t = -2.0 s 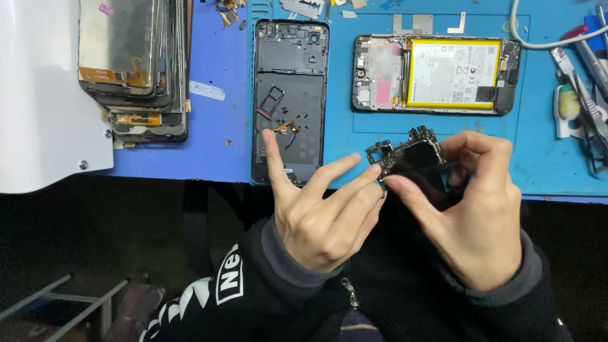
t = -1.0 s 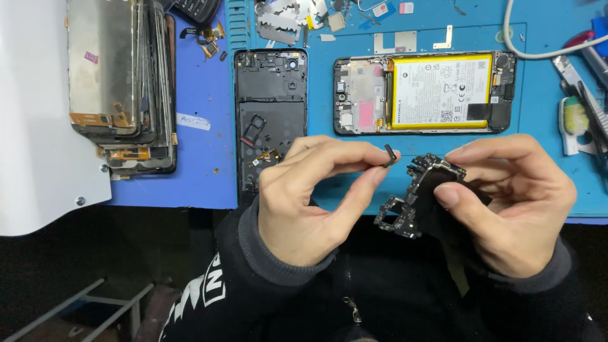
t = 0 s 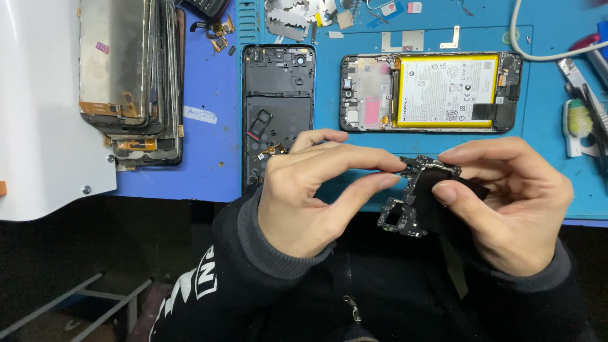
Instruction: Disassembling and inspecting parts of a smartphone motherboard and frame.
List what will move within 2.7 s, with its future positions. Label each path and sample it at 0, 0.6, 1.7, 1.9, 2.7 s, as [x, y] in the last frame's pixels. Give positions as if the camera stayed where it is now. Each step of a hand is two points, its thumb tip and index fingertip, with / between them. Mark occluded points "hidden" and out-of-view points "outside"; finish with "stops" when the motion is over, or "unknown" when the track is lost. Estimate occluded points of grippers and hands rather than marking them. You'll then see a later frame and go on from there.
left hand: [387, 179]/[390, 169] [391, 183]/[386, 134] [409, 189]/[397, 181] [368, 152]/[383, 147] [366, 186]/[349, 150]

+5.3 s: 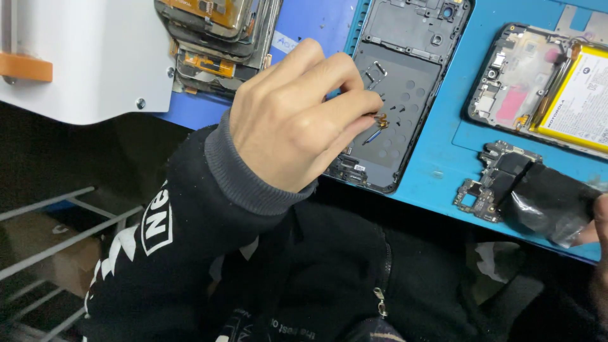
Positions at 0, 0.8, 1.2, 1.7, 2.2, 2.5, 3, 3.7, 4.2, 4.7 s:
phone motherboard with black film: hidden hidden hidden [511, 182] [506, 181] [502, 181] [509, 177] [505, 179] [502, 179] [533, 180]
orange flex cable: [381, 121] [380, 134] [370, 126] [367, 124] [367, 124] [367, 124] hidden hidden hidden hidden
small black camera module: hidden hidden hidden hidden hidden [355, 115] [494, 171] hidden hidden hidden
left hand: [367, 119]/[370, 104] [362, 142]/[368, 129] [355, 134]/[345, 115] [334, 120]/[340, 98] [347, 123]/[342, 110] [348, 123]/[347, 109] [471, 176]/[485, 161] [482, 174]/[509, 153] [484, 168]/[505, 155] [479, 169]/[490, 163]

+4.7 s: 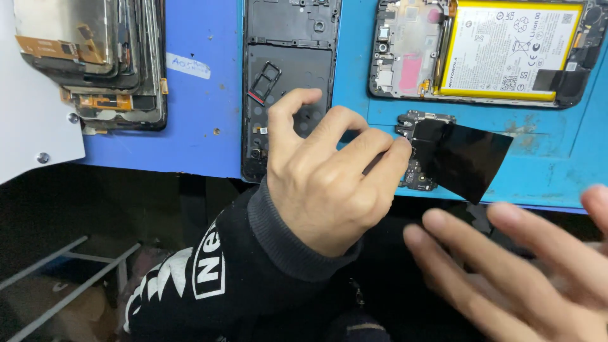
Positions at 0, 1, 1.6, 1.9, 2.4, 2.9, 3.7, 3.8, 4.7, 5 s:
left hand: [384, 151]/[393, 143] [379, 155]/[389, 147] [380, 154]/[379, 156] [381, 157]/[374, 157] [380, 153]/[372, 156] [380, 150]/[377, 152] stops
right hand: [467, 255]/[421, 241] [426, 182]/[414, 159] [435, 181]/[418, 161] [434, 188]/[419, 160] [427, 193]/[420, 161] [438, 184]/[421, 157] [435, 196]/[417, 163] [429, 197]/[418, 161] [425, 197]/[422, 157] [427, 192]/[424, 156]

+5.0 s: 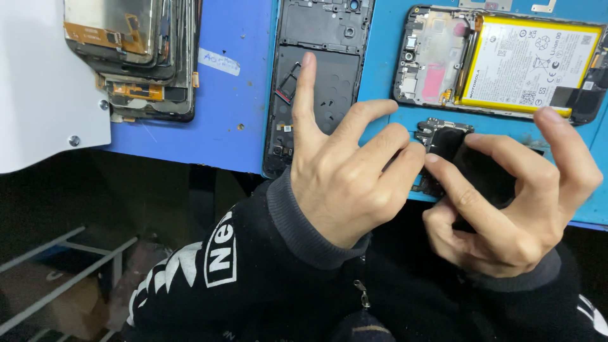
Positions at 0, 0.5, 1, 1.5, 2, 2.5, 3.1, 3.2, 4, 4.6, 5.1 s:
phone motherboard with black film: [450, 154] [444, 159] [449, 156] [449, 153] [461, 161] [470, 172] [491, 180] [488, 177] [487, 184] [504, 198] [490, 189]
left hand: [400, 153]/[396, 155] [383, 168]/[397, 145] [413, 200]/[411, 159] [389, 183]/[389, 154] [400, 187]/[395, 170] [416, 211]/[416, 193] [428, 208]/[450, 175] [430, 208]/[462, 167] [437, 204]/[477, 123] [433, 208]/[492, 129] [429, 203]/[499, 141]
right hand: [441, 196]/[439, 160] [480, 214]/[470, 181] [441, 206]/[436, 169] [434, 202]/[431, 170] [463, 201]/[480, 139] [468, 210]/[484, 146] [472, 214]/[493, 161] [469, 210]/[490, 161] [483, 225]/[491, 160] [453, 239]/[516, 147] [493, 179]/[510, 136]

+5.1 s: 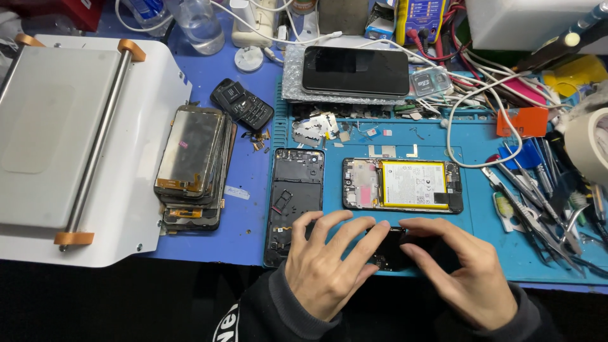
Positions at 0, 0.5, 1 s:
phone motherboard with black film: [391, 250] [407, 231] [416, 239]
left hand: [371, 269]/[383, 223] [379, 272]/[355, 193] [438, 293]/[388, 177]
right hand: [409, 251]/[406, 223] [439, 232]/[445, 219] [441, 234]/[433, 221]

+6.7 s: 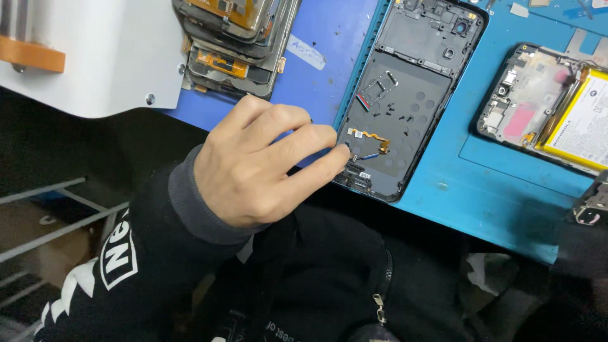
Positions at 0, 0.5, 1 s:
small square camera module: [348, 154] [348, 150] [360, 145]
left hand: [316, 167]/[342, 146] [324, 160]/[341, 140] [347, 159]/[355, 137]

